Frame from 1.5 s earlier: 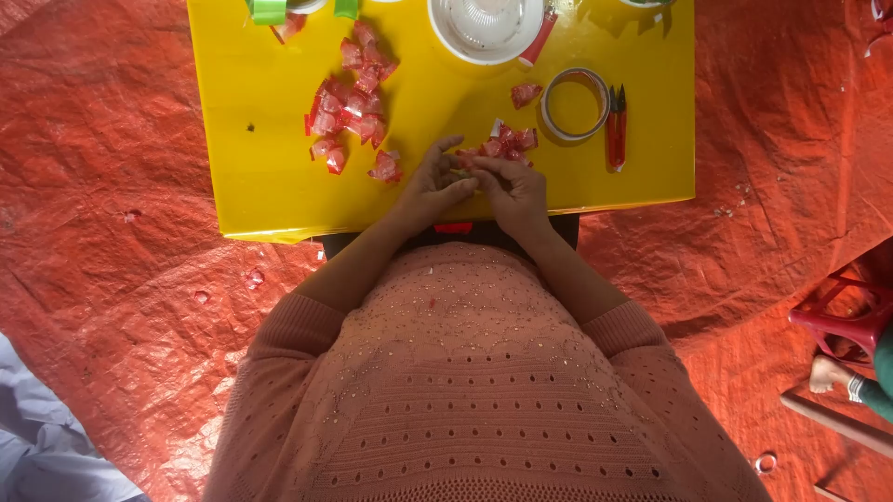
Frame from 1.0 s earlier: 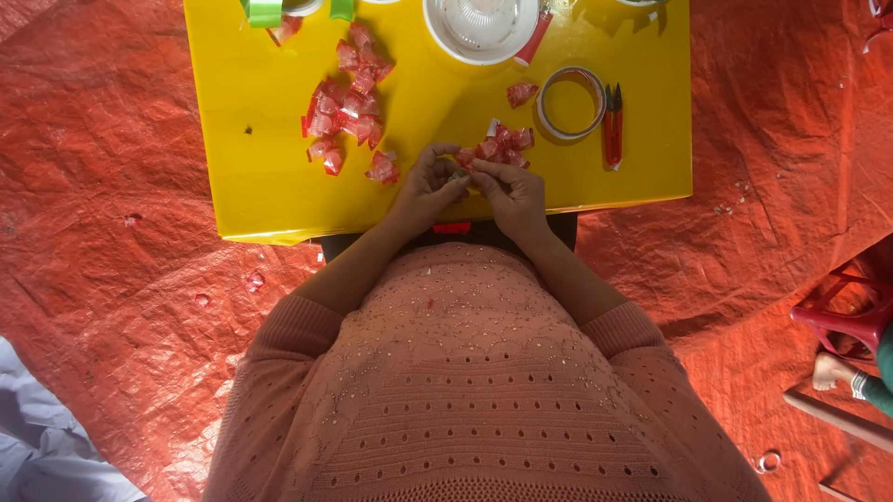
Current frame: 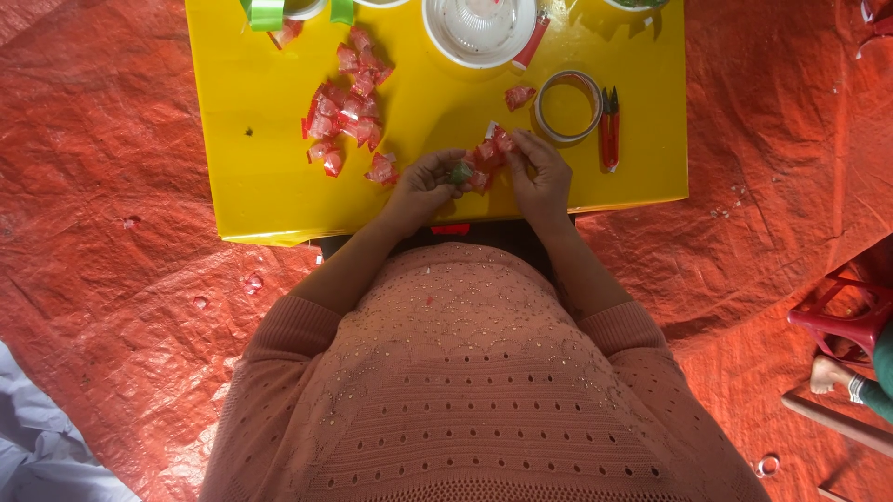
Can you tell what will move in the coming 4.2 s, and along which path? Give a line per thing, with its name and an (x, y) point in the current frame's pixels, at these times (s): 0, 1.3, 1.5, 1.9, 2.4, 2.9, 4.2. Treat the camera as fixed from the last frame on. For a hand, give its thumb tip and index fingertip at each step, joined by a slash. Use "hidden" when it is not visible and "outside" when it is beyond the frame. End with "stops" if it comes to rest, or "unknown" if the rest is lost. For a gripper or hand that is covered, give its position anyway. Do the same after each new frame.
small green ribbon piece: (459, 174) (521, 140) (524, 137) (516, 141) (523, 146) stops
left hand: (454, 188)/(462, 153) (471, 182)/(475, 184) (461, 174)/(471, 194) (325, 147)/(420, 130) (338, 252)/(343, 252) (357, 238)/(356, 234) (354, 221)/(339, 214)
right hand: (508, 151)/(513, 132) (514, 147)/(520, 131) (521, 143)/(530, 126) (525, 146)/(538, 122) (527, 176)/(550, 140) (584, 227)/(563, 220) (596, 226)/(578, 230)

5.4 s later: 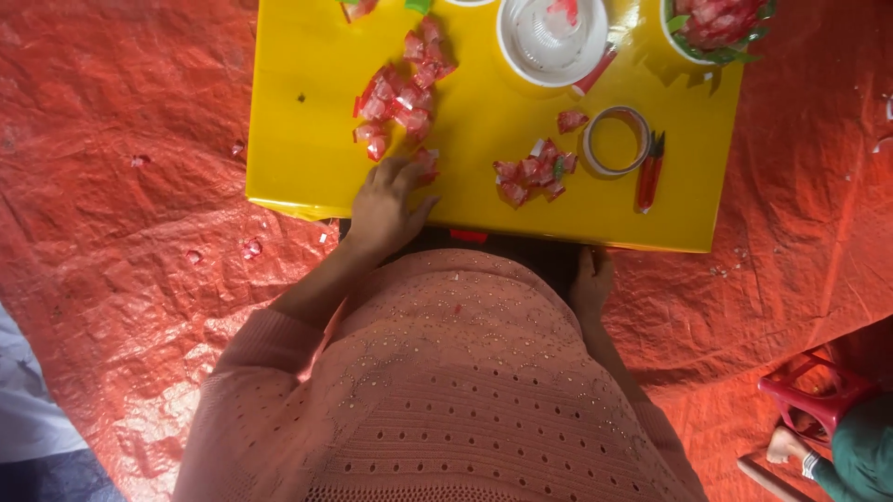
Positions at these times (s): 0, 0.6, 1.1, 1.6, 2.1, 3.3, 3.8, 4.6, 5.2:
red ribbon petal: (426, 163) (432, 171) (485, 176) (482, 147) (500, 161) hidden (497, 155) (494, 156) (503, 163)
left hand: (435, 201)/(424, 167) (437, 185)/(434, 157) (482, 164)/(485, 141) (463, 144)/(485, 130) (471, 166)/(496, 122) (480, 174)/(508, 163) (478, 161)/(480, 139) (478, 166)/(473, 133) (480, 165)/(473, 148)
right hand: (582, 248)/(598, 241) (507, 247)/(505, 243) (513, 193)/(507, 188) (490, 195)/(495, 183) (468, 177)/(494, 143) (494, 175)/(490, 176) (486, 174)/(500, 153) (496, 168)/(495, 160) (491, 166)/(493, 154)

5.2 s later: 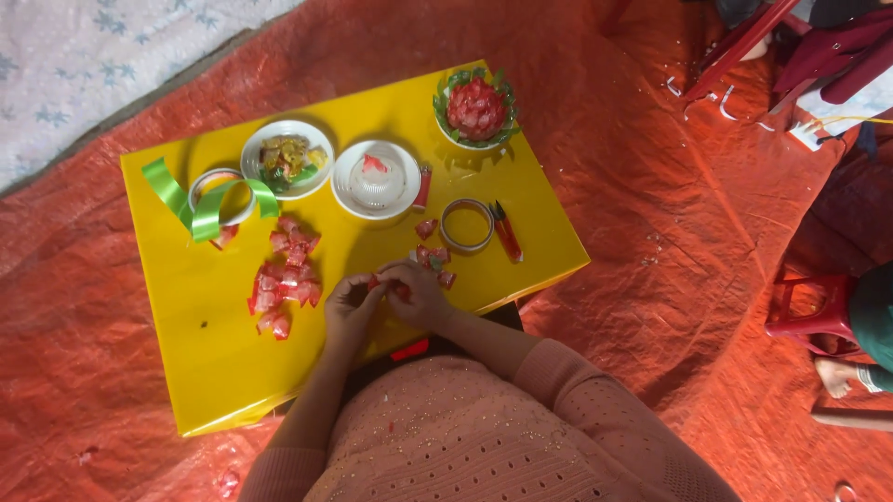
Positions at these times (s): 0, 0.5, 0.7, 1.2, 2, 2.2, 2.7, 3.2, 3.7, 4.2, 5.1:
red ribbon petal: (374, 283) (365, 278) (366, 274) (357, 284) (345, 276) (348, 273) (354, 275) (365, 276) (376, 276) (374, 276) hidden
left hand: (382, 289)/(372, 280) (372, 280)/(369, 279) (373, 277)/(371, 279) (350, 277)/(347, 263) (349, 275)/(343, 264) (353, 273)/(343, 258) (365, 274)/(354, 258) (381, 282)/(379, 275) (368, 273)/(378, 281) (358, 269)/(375, 280) (373, 275)/(379, 284)
right hand: (385, 287)/(379, 278) (381, 280)/(372, 270) (381, 279)/(374, 268) (386, 271)/(383, 264) (383, 272)/(380, 257) (383, 268)/(382, 255) (387, 272)/(387, 260) (387, 268)/(383, 265) (383, 274)/(379, 267) (387, 275)/(386, 263) (389, 274)/(388, 270)

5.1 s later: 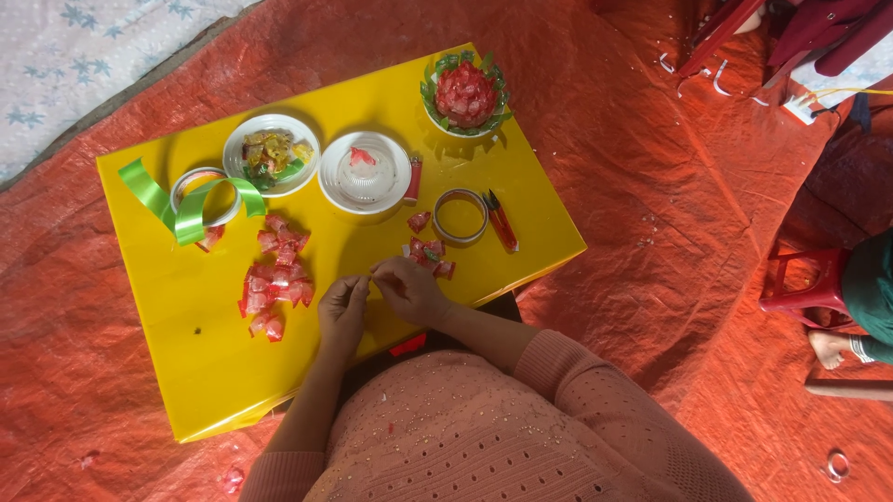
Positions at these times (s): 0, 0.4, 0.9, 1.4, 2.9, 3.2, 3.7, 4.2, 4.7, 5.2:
bunch of red ribbon petals: (282, 243) (282, 243) (282, 243) (282, 243) (314, 255) (325, 268) (333, 268) stops
red ribbon petal pair: hidden hidden hidden (293, 293) (309, 291) (317, 303) (300, 303) stops
red ribbon petal: hidden hidden hidden hidden hidden hidden (341, 266) (349, 259) (339, 281) (367, 297)
left hand: (362, 281)/(370, 290) (364, 278)/(371, 290) (386, 283)/(368, 257) (389, 313)/(364, 286) (292, 310)/(272, 298) (297, 311)/(273, 299) (276, 315)/(264, 308) (362, 318)/(344, 305) (312, 275)/(336, 260) (353, 290)/(351, 275)
right hand: (378, 281)/(377, 276) (378, 281)/(371, 271) (373, 298)/(366, 274) (380, 287)/(373, 286) (304, 271)/(293, 240) (330, 279)/(314, 264) (344, 277)/(346, 268) (352, 268)/(359, 255) (344, 286)/(346, 276) (371, 310)/(371, 291)

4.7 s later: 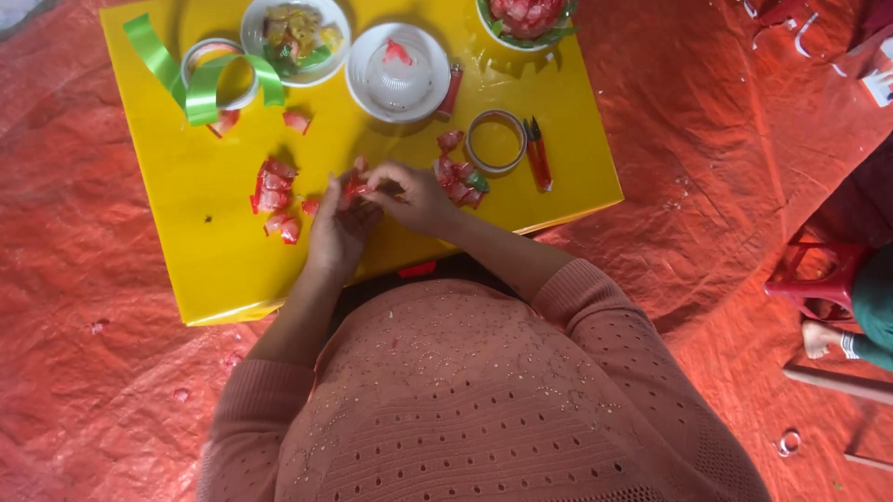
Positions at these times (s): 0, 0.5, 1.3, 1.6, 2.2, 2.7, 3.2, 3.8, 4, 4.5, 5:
red ribbon petal: (354, 188) (374, 211) (385, 205) (387, 203) (391, 205) (394, 202) (393, 204) (400, 201) (397, 200) (396, 193) (367, 206)
left hand: (326, 177)/(351, 163) (367, 200)/(366, 182) (405, 220)/(388, 190) (410, 220)/(394, 193) (396, 219)/(397, 196) (386, 211)/(391, 196) (379, 204)/(385, 193) (398, 212)/(404, 195) (407, 213)/(402, 195) (386, 197)/(387, 196) (360, 193)/(371, 188)
right hand: (362, 196)/(365, 184) (386, 225)/(388, 205) (408, 207)/(414, 166) (406, 209)/(405, 183) (409, 209)/(408, 196) (410, 207)/(408, 182) (411, 207)/(410, 178) (406, 212)/(406, 186) (399, 210)/(404, 198) (401, 204)/(401, 192) (406, 207)/(409, 199)

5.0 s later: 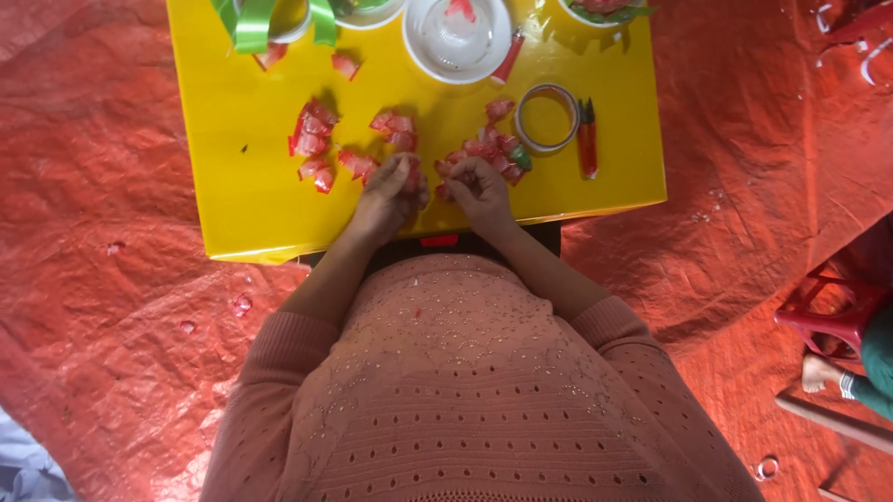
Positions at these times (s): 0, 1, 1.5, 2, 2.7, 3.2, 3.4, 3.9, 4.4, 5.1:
red ribbon petal: (413, 174) (435, 179) (444, 190) (442, 190) (440, 186) (434, 199) (445, 213) stops
cluster of red ribbon petals: (488, 151) (488, 151) (488, 151) (488, 151) (488, 151) (488, 151) (488, 151) (478, 169) (478, 173) (465, 175)
left hand: (403, 160)/(414, 157) (443, 187)/(435, 168) (453, 209)/(442, 179) (444, 201)/(441, 177) (441, 197)/(443, 187) (430, 177)/(427, 184) (419, 167)/(415, 173) (451, 165)/(441, 137) (451, 174)/(449, 156) (405, 163)/(403, 158)
right hand: (447, 181)/(451, 173) (438, 190)/(441, 178) (448, 190)/(450, 190) (448, 189)/(443, 176) (442, 196)/(441, 176) (439, 193)/(441, 182) (457, 182)/(465, 170) (504, 160)/(497, 158) (492, 161)/(476, 147) (485, 159)/(474, 143)

